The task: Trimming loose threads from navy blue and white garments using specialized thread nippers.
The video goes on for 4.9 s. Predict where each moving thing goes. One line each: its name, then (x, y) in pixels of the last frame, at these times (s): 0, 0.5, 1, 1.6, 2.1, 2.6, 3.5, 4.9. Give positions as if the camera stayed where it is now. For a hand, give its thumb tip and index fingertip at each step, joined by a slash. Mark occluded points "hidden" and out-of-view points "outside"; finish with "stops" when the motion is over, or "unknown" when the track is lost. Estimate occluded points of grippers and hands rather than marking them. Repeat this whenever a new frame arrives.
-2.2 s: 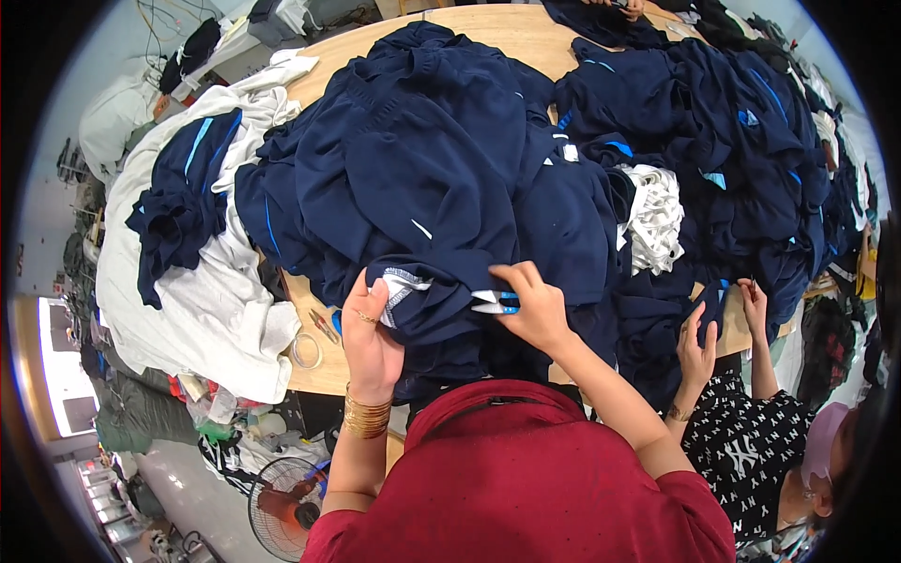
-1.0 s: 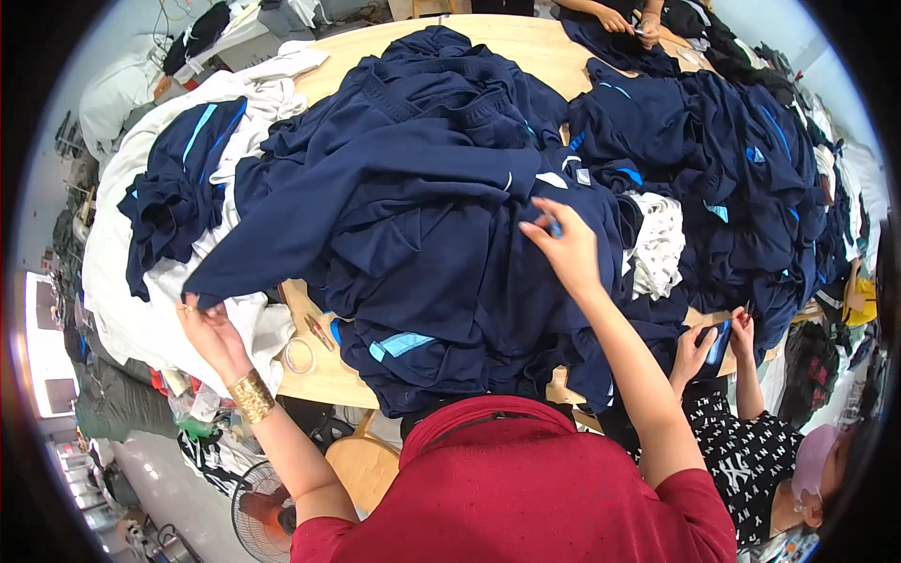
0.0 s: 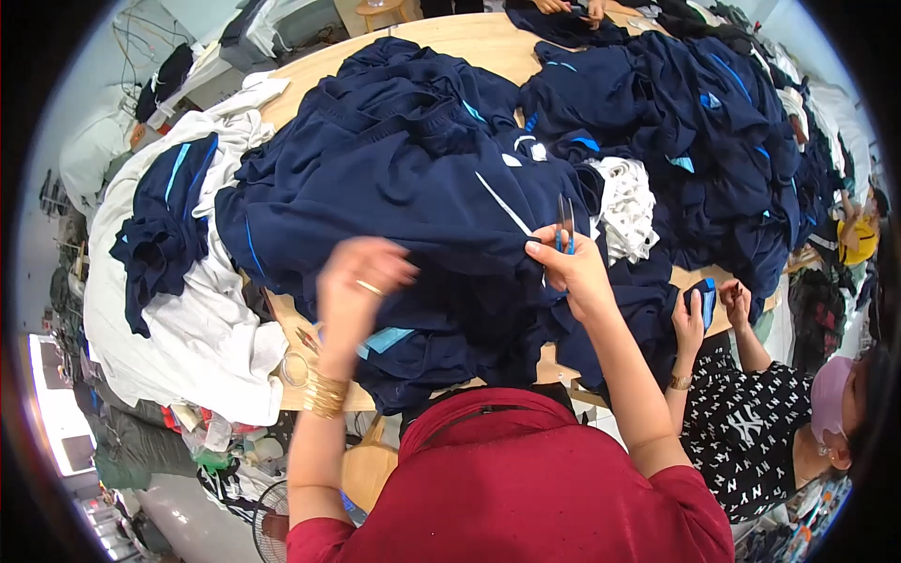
navy shorts with white stripes: (415, 204) (458, 225) (474, 232) (476, 234) (487, 227) (478, 228) (481, 229) (397, 234)
blue-handled thread nippers: (565, 232) (474, 311) (450, 350) (449, 350) (479, 342) (484, 341) (561, 344) (516, 304)
left hand: (393, 264)/(397, 253) (429, 314)/(444, 313) (376, 325)/(403, 328) (382, 338)/(384, 314) (400, 323)/(406, 305) (386, 320)/(391, 303) (386, 317)/(396, 303) (407, 317)/(425, 292)
right hand: (528, 246)/(534, 241) (472, 320)/(477, 304) (461, 342)/(467, 334) (457, 344)/(456, 330) (484, 331)/(485, 322) (492, 340)/(494, 330) (556, 344)/(560, 336) (491, 325)/(500, 280)

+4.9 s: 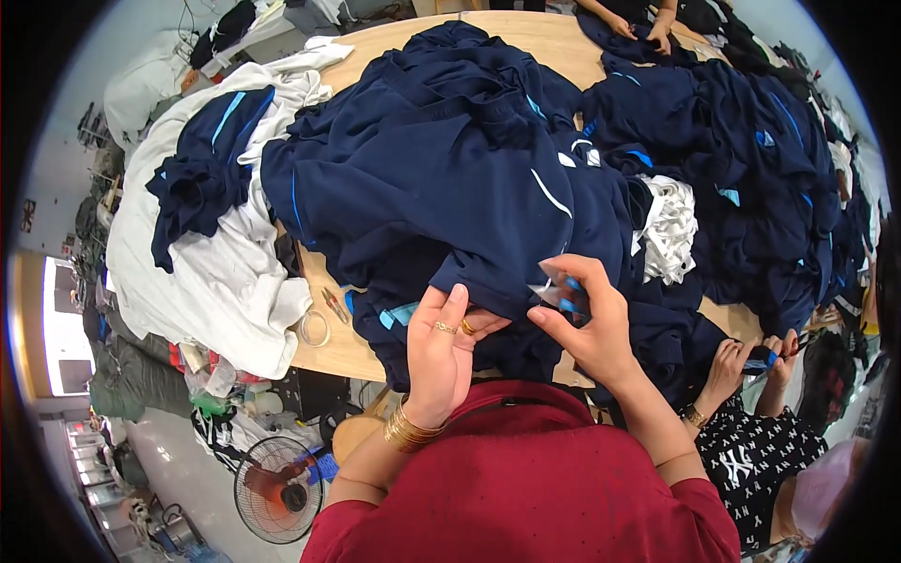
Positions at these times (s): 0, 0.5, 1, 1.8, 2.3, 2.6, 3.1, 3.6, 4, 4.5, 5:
navy shorts with white stripes: (458, 204) (460, 196) (461, 192) (463, 192) (465, 191) (460, 186) (446, 175) (446, 188) (440, 190) (440, 179) (449, 174)
blue-handled thread nippers: (559, 294) (578, 313) (557, 293) (560, 286) (571, 295) (590, 273) (564, 228) (592, 195) (590, 188) (592, 227) (562, 262)
right hand: (531, 310)/(549, 268) (531, 324)/(544, 297) (539, 304)/(560, 286) (541, 296)/(563, 283) (539, 305)/(561, 276) (553, 264)/(549, 256) (534, 234)/(518, 221) (560, 217)/(560, 222) (557, 208)/(558, 211) (559, 232)/(574, 190) (546, 279)/(568, 246)

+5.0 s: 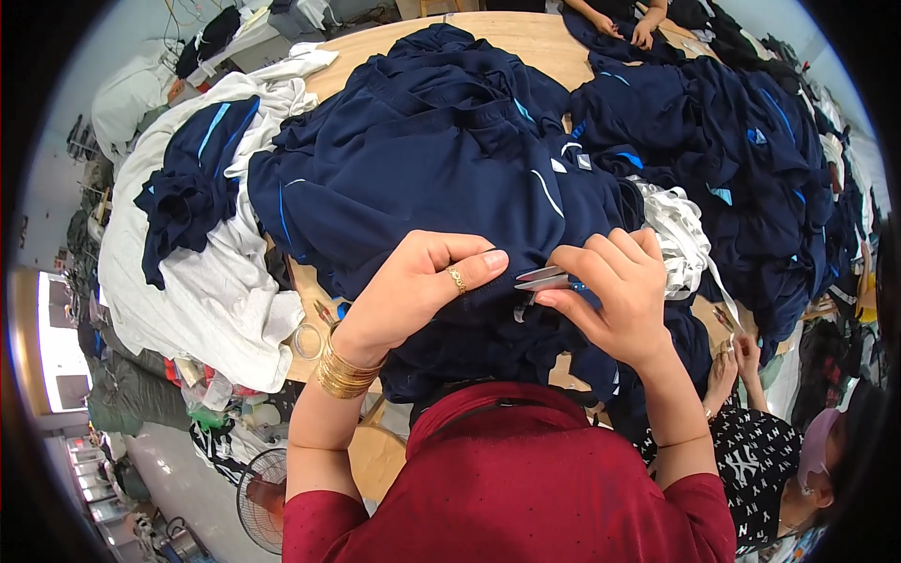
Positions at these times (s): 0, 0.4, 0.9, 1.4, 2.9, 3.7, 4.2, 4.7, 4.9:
navy shorts with white stripes: (436, 194) (438, 194) (438, 193) (436, 189) (427, 198) (426, 198) (404, 208) (376, 229) (380, 225)
blue-handled thread nippers: (555, 280) (552, 282) (578, 261) (561, 267) (549, 287) (542, 276) (556, 251) (490, 315) (532, 262)
left hand: (500, 255)/(493, 289) (503, 259)/(487, 291) (503, 253)/(493, 289) (486, 234)/(507, 249) (492, 255)/(503, 236) (496, 261)/(509, 243) (461, 284)/(466, 257) (415, 277)/(444, 289) (391, 290)/(422, 284)
right hand: (539, 297)/(561, 264) (538, 300)/(559, 267) (550, 275)/(576, 245) (536, 282)/(562, 256) (531, 302)/(555, 270) (528, 290)/(552, 265) (522, 266)/(532, 253) (503, 301)/(465, 295) (538, 259)/(515, 244)

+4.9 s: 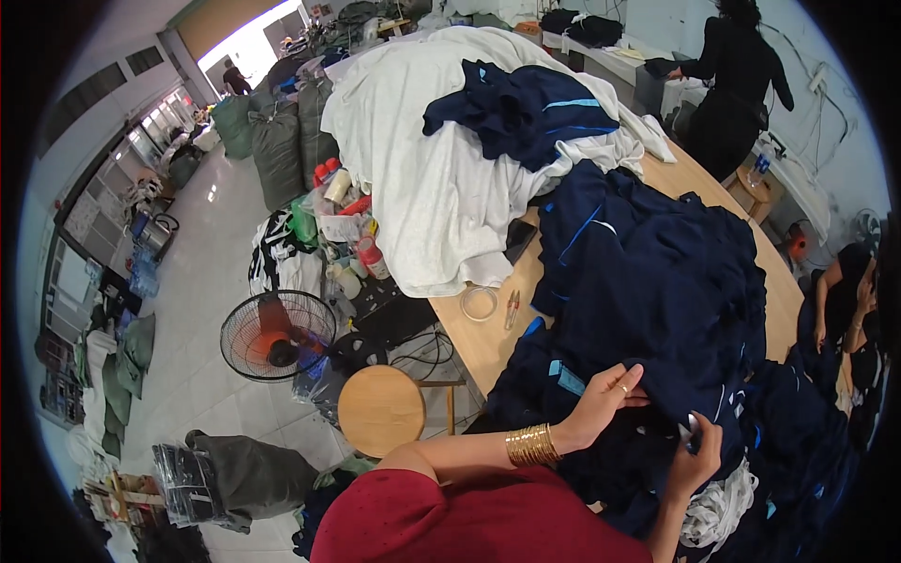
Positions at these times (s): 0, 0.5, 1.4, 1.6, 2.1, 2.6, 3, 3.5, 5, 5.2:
navy shorts with white stripes: (662, 324) (662, 334) (660, 343) (655, 334) (660, 350) (660, 338) (660, 329) (664, 320) (698, 363) (702, 363)
blue-handled thread nippers: (690, 434) (716, 480) (698, 500) (687, 497) (673, 502) (643, 441) (675, 446) (689, 444) (730, 475) (736, 476)
left hand: (637, 365)/(649, 381) (622, 347)/(641, 358) (621, 340)/(642, 343) (597, 322)/(628, 330) (588, 321)/(614, 329) (621, 463)/(635, 441) (676, 398)/(685, 409) (681, 346)/(698, 360) (692, 326)/(674, 340) (691, 327)/(671, 338)
right hand: (691, 435)/(698, 415) (706, 482)/(723, 460) (693, 493)/(705, 478) (677, 491)/(691, 479) (665, 490)/(678, 485) (642, 440)/(658, 418) (665, 435)/(680, 425) (680, 430)/(685, 428) (723, 459)/(724, 458) (728, 459)/(730, 456)

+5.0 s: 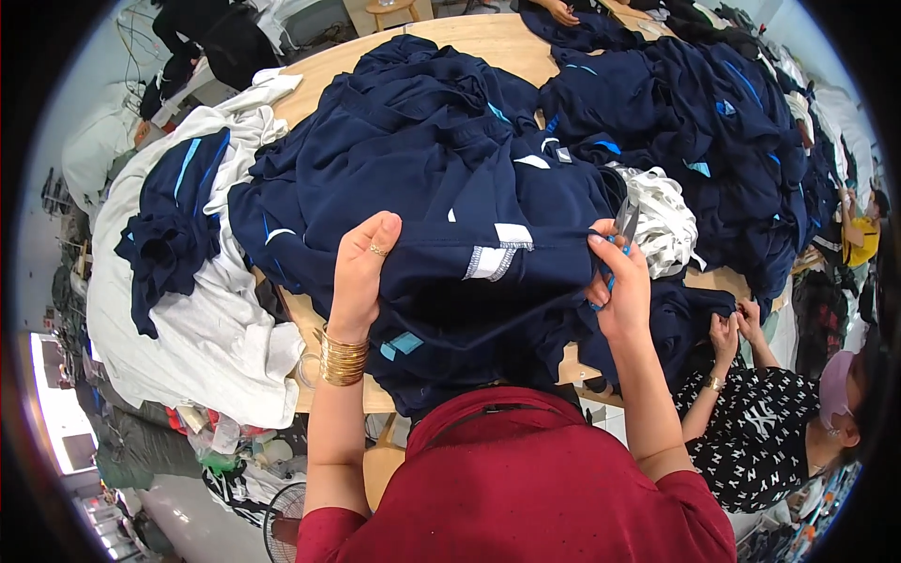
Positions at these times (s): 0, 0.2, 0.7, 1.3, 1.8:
navy shorts with white stripes: (443, 225) (445, 223) (440, 223) (430, 239) (423, 251)
blue-handled thread nippers: (622, 236) (628, 234) (627, 238) (633, 227) (630, 271)
left hand: (392, 216)/(397, 246) (391, 220)/(392, 250) (383, 222)/(384, 254) (420, 273)/(409, 272) (437, 317)/(431, 310)
right hand: (595, 237)/(595, 233) (598, 234)/(597, 227) (593, 241)/(593, 233) (604, 227)/(606, 218) (602, 278)/(605, 271)

